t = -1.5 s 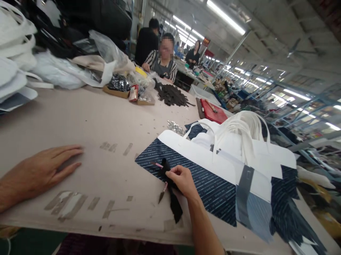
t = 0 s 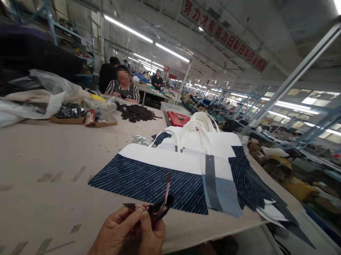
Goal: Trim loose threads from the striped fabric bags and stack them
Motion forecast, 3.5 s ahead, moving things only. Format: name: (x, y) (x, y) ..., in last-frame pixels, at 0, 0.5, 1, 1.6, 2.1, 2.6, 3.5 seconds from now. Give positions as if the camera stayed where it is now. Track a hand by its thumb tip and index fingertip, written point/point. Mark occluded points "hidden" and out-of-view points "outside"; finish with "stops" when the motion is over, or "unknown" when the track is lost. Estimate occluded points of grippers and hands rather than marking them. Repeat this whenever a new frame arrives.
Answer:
pink thread snips with black cloth: (161, 205) (182, 192) (179, 190) (173, 189) (150, 204) (147, 202) (140, 209)
navy striped bag panel with white top and handle: (155, 177) (161, 175) (153, 184) (99, 220) (76, 243) (81, 236) (80, 241)
left hand: (144, 209)/(144, 211) (149, 161)/(150, 158) (158, 158)/(157, 149) (120, 177)/(123, 168) (106, 195)/(110, 196) (108, 194)/(114, 195) (111, 191)/(115, 198)
right hand: (146, 211)/(143, 207) (172, 190)/(173, 194) unknown

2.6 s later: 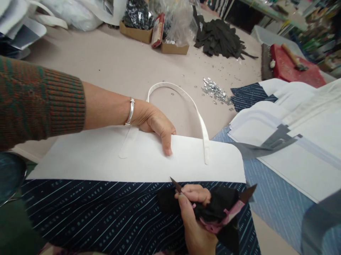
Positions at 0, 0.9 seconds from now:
pink thread snips with black cloth: (223, 209) (209, 209)
left hand: (170, 160)/(175, 162) (172, 153)/(174, 160)
right hand: (183, 190)/(184, 199) (177, 189)/(177, 198)

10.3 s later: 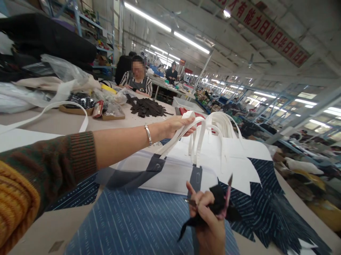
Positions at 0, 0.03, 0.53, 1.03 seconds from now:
pink thread snips with black cloth: (218, 204) (214, 196) (202, 176) (201, 193)
light blue striped bag panels with white handles: (157, 205) (155, 205) (143, 223) hidden
left hand: (195, 117)/(196, 124) (197, 117)/(197, 124) (212, 120)/(213, 126) unknown
right hand: (201, 205)/(202, 213) (197, 198)/(198, 206) (175, 173)/(177, 181) (201, 204)/(201, 205)

